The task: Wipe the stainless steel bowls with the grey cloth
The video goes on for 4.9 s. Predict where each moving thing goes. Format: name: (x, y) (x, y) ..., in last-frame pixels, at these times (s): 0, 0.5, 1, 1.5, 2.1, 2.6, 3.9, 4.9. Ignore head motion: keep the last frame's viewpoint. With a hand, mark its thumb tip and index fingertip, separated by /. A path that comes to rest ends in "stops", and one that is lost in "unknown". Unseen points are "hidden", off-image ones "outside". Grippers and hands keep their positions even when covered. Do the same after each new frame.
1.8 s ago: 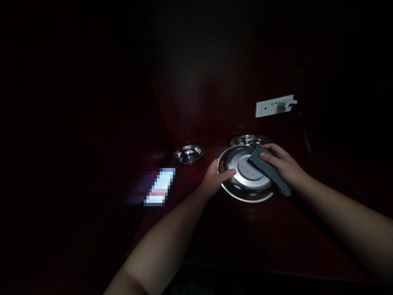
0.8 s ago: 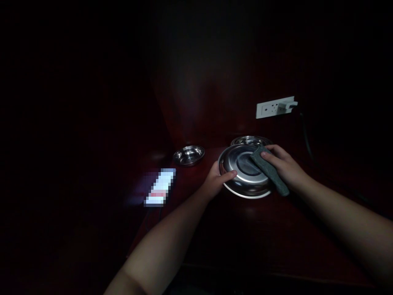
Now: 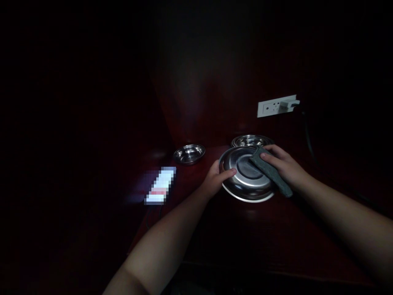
stainless steel bowl: (248, 174) (248, 176) (248, 177) (250, 179) (249, 166) (248, 169) (249, 176) (250, 177)
right hand: (258, 154)/(259, 153) (256, 159)/(257, 153) (255, 160)/(256, 155) (257, 157)/(257, 155) (263, 150)/(268, 147) (262, 152)/(265, 149) (257, 157)/(260, 155) (257, 158)/(255, 153)

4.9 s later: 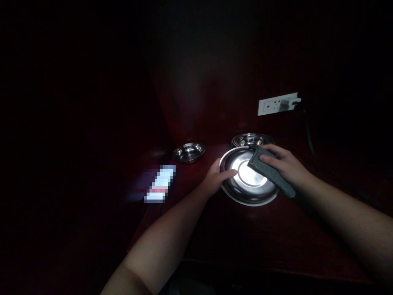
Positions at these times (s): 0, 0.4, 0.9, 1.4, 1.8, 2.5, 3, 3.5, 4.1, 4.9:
stainless steel bowl: (249, 176) (250, 177) (250, 178) (250, 177) (249, 164) (248, 168) (248, 171) (248, 170) (246, 165) (244, 168)
grey cloth: (270, 171) (270, 172) (270, 173) (270, 172) (272, 164) (272, 166) (272, 168) (270, 168) stops
right hand: (257, 158)/(255, 152) (256, 158)/(254, 150) (256, 158)/(254, 151) (256, 158)/(254, 151) (266, 149)/(266, 144) (263, 151)/(263, 146) (261, 153)/(261, 148) (260, 154)/(260, 148) (260, 152)/(262, 146) (255, 157)/(258, 147)

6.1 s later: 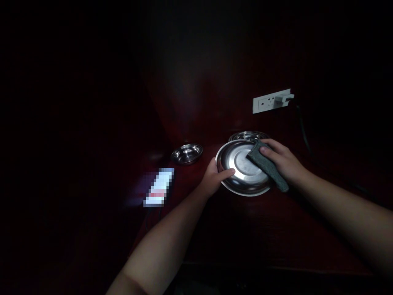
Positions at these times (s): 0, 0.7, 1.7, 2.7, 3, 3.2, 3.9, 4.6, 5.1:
stainless steel bowl: (244, 168) (245, 168) (245, 170) (246, 171) (246, 171) (246, 172) (245, 159) (244, 164) (245, 171)
left hand: (235, 170)/(228, 156) (236, 170)/(228, 156) (235, 171)/(228, 157) (236, 171)/(229, 157) (236, 170)/(229, 156) (235, 170)/(228, 157) (238, 176)/(230, 156) (232, 167)/(227, 154) (229, 164)/(227, 158)
right hand: (257, 147)/(255, 145) (257, 148)/(255, 143) (256, 149)/(254, 147) (256, 149)/(254, 146) (255, 151)/(254, 145) (254, 152)/(254, 144) (261, 143)/(265, 137) (256, 148)/(259, 144) (253, 152)/(255, 148)

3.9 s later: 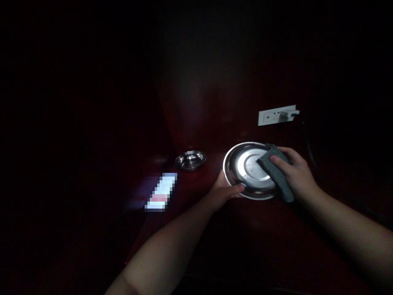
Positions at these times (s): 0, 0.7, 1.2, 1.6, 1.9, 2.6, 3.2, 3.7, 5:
stainless steel bowl: (252, 170) (250, 175) (251, 182) (252, 185) (252, 172) (249, 176) (251, 180) (251, 175) (252, 180)
grey cloth: (276, 171) (275, 176) (275, 179) (275, 180) (275, 171) (273, 177) (274, 179) (274, 174) (275, 178)
left hand: (244, 187)/(236, 166) (238, 177)/(233, 163) (235, 174)/(233, 168) (236, 176)/(234, 168) (235, 176)/(231, 169) (239, 178)/(233, 164) (237, 177)/(234, 166) (236, 173)/(230, 168) (239, 176)/(235, 167)
right hand: (268, 156)/(272, 150) (263, 160)/(266, 157) (260, 164)/(262, 160) (260, 165)/(261, 161) (267, 156)/(269, 153) (263, 160)/(264, 155) (261, 162)/(261, 158) (263, 160)/(266, 154) (262, 161)/(262, 158)

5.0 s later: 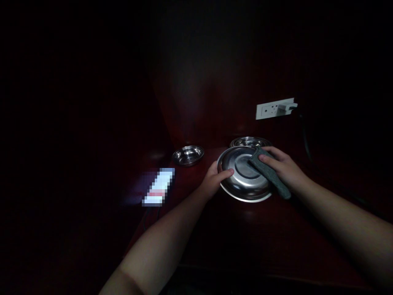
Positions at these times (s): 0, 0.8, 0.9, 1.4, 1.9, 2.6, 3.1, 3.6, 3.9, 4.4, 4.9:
left hand: (234, 170)/(230, 161) (230, 167)/(228, 162) (226, 165)/(226, 162) (234, 172)/(230, 160) (235, 171)/(231, 160) (234, 171)/(231, 161) (231, 168)/(231, 164) (231, 169)/(231, 163) (227, 167)/(226, 159) (236, 174)/(229, 160) (235, 172)/(230, 160)
right hand: (256, 155)/(257, 152) (255, 157)/(256, 152) (259, 154)/(262, 148) (260, 152)/(262, 149) (260, 153)/(260, 150) (258, 156)/(259, 151) (258, 157)/(258, 152) (257, 157)/(258, 152) (263, 154)/(265, 146) (262, 153)/(264, 148) (260, 154)/(261, 149)

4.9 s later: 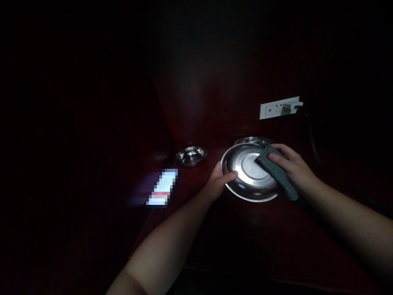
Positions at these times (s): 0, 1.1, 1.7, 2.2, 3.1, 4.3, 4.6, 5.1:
stainless steel bowl: (252, 172) (252, 176) (254, 181) (253, 180) (253, 178) stops
right hand: (265, 154)/(266, 149) (263, 157)/(263, 153) (260, 159)/(259, 155) (260, 159)/(259, 154) (262, 158)/(264, 151) stops

